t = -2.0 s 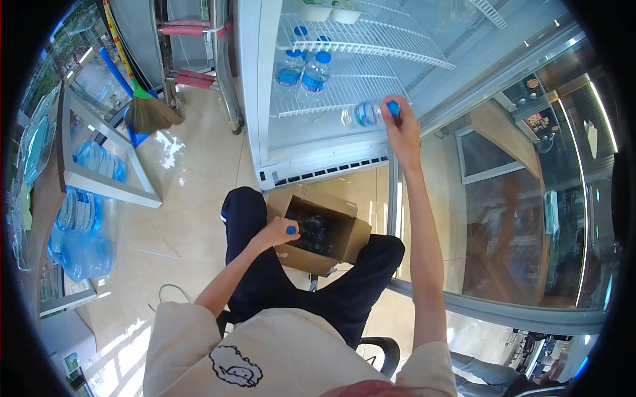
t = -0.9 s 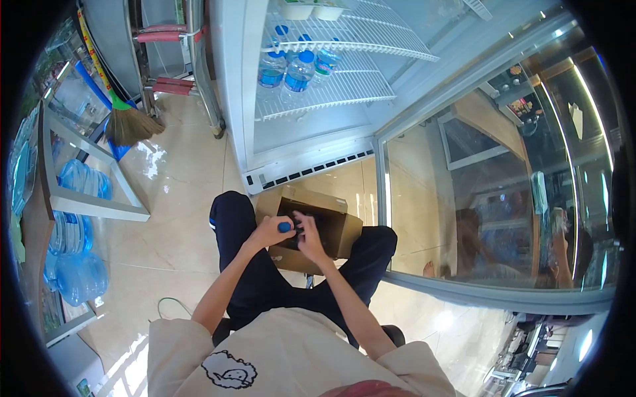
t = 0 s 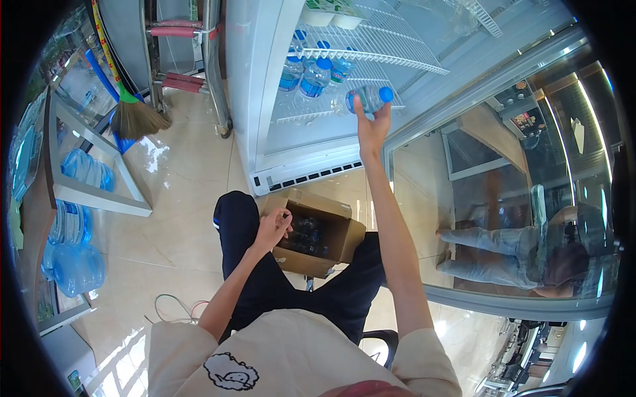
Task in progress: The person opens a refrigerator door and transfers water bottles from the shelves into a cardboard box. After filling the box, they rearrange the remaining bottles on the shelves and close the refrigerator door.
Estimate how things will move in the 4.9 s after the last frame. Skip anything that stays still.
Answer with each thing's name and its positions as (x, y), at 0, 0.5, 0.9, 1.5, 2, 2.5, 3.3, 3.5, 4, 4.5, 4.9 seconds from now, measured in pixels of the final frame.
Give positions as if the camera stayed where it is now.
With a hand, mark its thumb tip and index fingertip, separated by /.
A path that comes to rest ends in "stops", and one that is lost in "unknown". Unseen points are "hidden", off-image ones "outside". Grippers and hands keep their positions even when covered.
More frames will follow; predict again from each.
small water bottle with blue cap: (367, 100) (340, 84) hidden hidden hidden hidden (340, 83) stops
small water bottle with blue cap: hidden hidden hidden hidden hidden (309, 231) (372, 197) (409, 127) (410, 27) (392, 23) (396, 21)
small water bottle with blue cap: hidden hidden hidden hidden hidden hidden (302, 242) (297, 243) (284, 241) (283, 241) (298, 237)
left hand: (291, 218)/(289, 214) (289, 219)/(287, 215) (283, 241)/(283, 235) (300, 239)/(301, 228) (291, 219)/(289, 214) (283, 229)/(283, 226) (302, 246)/(296, 229) (294, 248)/(291, 228) (280, 250)/(279, 231) (281, 250)/(282, 232) (293, 248)/(297, 226)
right hand: (354, 99)/(374, 91) (325, 89)/(348, 76) (332, 186)/(336, 180) (309, 234)/(316, 228) (310, 224)/(315, 221) (308, 222)/(320, 216) (384, 204)/(391, 197) (445, 139)/(447, 130) (433, 11)/(438, 9) (405, 13)/outside (327, 225)/(335, 189)

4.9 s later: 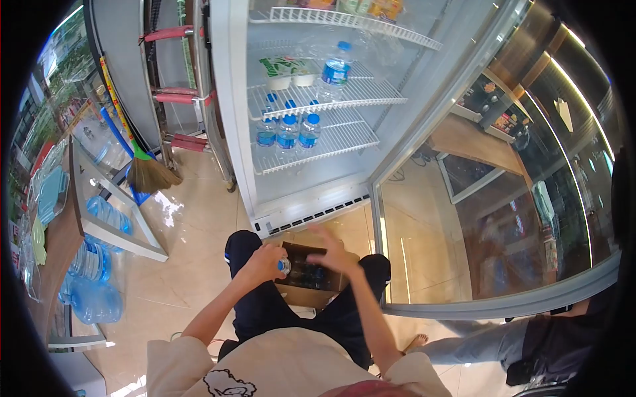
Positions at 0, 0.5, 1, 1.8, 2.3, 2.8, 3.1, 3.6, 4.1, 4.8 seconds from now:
small water bottle with blue cap: (336, 69) (336, 69) (336, 69) (336, 69) (336, 72) (355, 68) stops
small water bottle with blue cap: (282, 265) (345, 239) (397, 80) (352, 47) (346, 55) stops
left hand: (282, 277)/(285, 257) (327, 250)/(323, 229) (265, 241)/(264, 240) (263, 232)/(262, 232) (266, 234)/(265, 233) (265, 232)/(264, 232) (263, 233)/(261, 232) (276, 265)/(275, 260) (309, 282)/(303, 286) (310, 280)/(307, 285)
right hand: (309, 254)/(312, 223) (330, 247)/(341, 233) (375, 85)/(392, 85) (348, 76)/(357, 66) (320, 93)/(342, 84) (343, 82)/(365, 75) (351, 172)/(358, 167) (317, 285)/(317, 284) (314, 265)/(320, 263) (308, 271)/(316, 260)

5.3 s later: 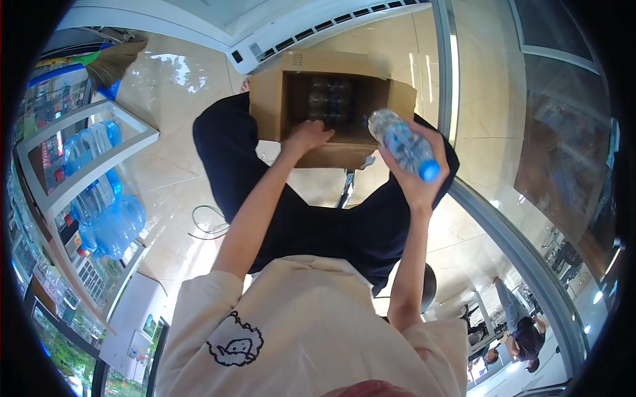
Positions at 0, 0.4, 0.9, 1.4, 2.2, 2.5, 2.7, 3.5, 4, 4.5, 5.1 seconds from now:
small water bottle with blue cap: (403, 145) (414, 177) (419, 174) (423, 171) (419, 143) (432, 154) (539, 120) hidden hidden hidden hidden
small water bottle with blue cap: hidden hidden hidden (333, 105) (312, 134) (264, 166) (232, 149) (213, 107) (214, 100) (267, 137) hidden
left hand: (332, 133)/(321, 131) (321, 122)/(319, 113) (344, 121)/(344, 119) (335, 121)/(343, 116) (305, 130)/(294, 110) (247, 145)/(231, 132) (226, 139)/(208, 127) (219, 112)/(200, 98) (221, 104)/(204, 87) (262, 130)/(249, 109) (235, 94)/(229, 84)
right hand: (384, 147)/(410, 126) (394, 192)/(428, 176) (403, 192)/(437, 174) (401, 184)/(433, 164) (400, 148)/(430, 124) (407, 149)/(459, 123) (492, 90)/(552, 77) unknown

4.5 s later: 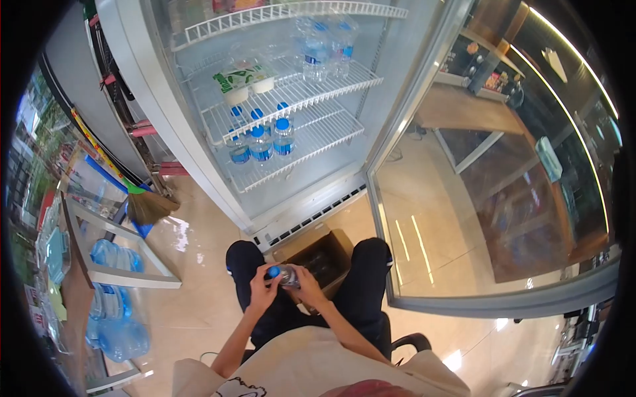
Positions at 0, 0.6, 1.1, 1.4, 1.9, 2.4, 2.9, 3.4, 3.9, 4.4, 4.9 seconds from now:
small water bottle with blue cap: (285, 276) (366, 135) (379, 51) (371, 48) (362, 49) stops
open cardboard box: (318, 264) (318, 264) (318, 264) (318, 264) (318, 264) (312, 267) (324, 279) stops
left hand: (281, 275)/(275, 264) (269, 256)/(266, 250) (256, 253)/(256, 253) (257, 252)/(257, 253) (261, 253)/(261, 254) (270, 262)/(268, 262) (289, 302)/(290, 300) (305, 310)/(306, 306) (302, 303)/(304, 301) (301, 298)/(302, 297) (303, 293)/(302, 287)
right hand: (286, 287)/(291, 263) (354, 143)/(375, 121) (362, 53)/(380, 55) (355, 56)/(374, 51) (362, 98)/(377, 79) (305, 310)/(304, 303) (307, 314)/(310, 308) (313, 289)/(317, 278) (310, 284)/(318, 273) (307, 284)/(319, 272) (308, 289)/(329, 279)

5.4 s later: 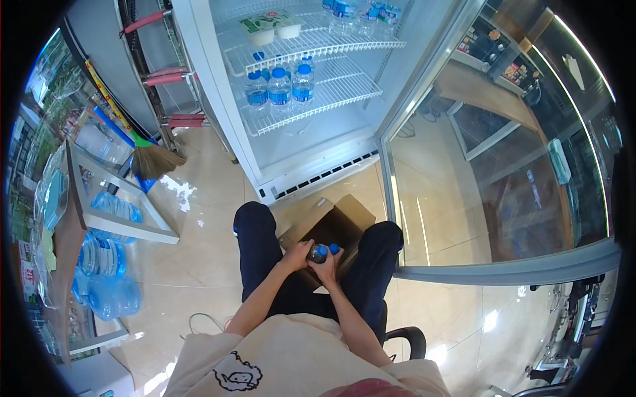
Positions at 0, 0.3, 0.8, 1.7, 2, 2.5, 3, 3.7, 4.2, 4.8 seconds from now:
small water bottle with blue cap: (333, 252) (330, 254) (334, 239) (326, 76) stops
small water bottle with blue cap: (317, 254) (312, 251) (290, 230) (260, 201) (261, 200) (279, 213) (286, 214) (359, 76) (345, 72) (345, 72)
open cardboard box: (329, 238) (329, 238) (329, 238) (329, 238) (329, 238) (329, 238) (329, 238) (329, 238) (329, 238) (321, 223)
left hand: (307, 261)/(312, 242) (310, 260)/(305, 242) (304, 237)/(288, 226) (275, 211)/(260, 201) (276, 210)/(260, 199) (289, 223)/(273, 207) (292, 227)/(277, 202) (263, 202)/(260, 200) (262, 200)/(259, 198) (273, 207)/(271, 206)
right hand: (306, 261)/(321, 244) (313, 253)/(322, 241) (330, 237)/(333, 230) (320, 74)/(323, 73) (321, 78)/(322, 73) (284, 235)/(288, 212) (289, 227)/(297, 212) (344, 88)/(357, 85) (340, 101)/(359, 91) (299, 266)/(299, 246)

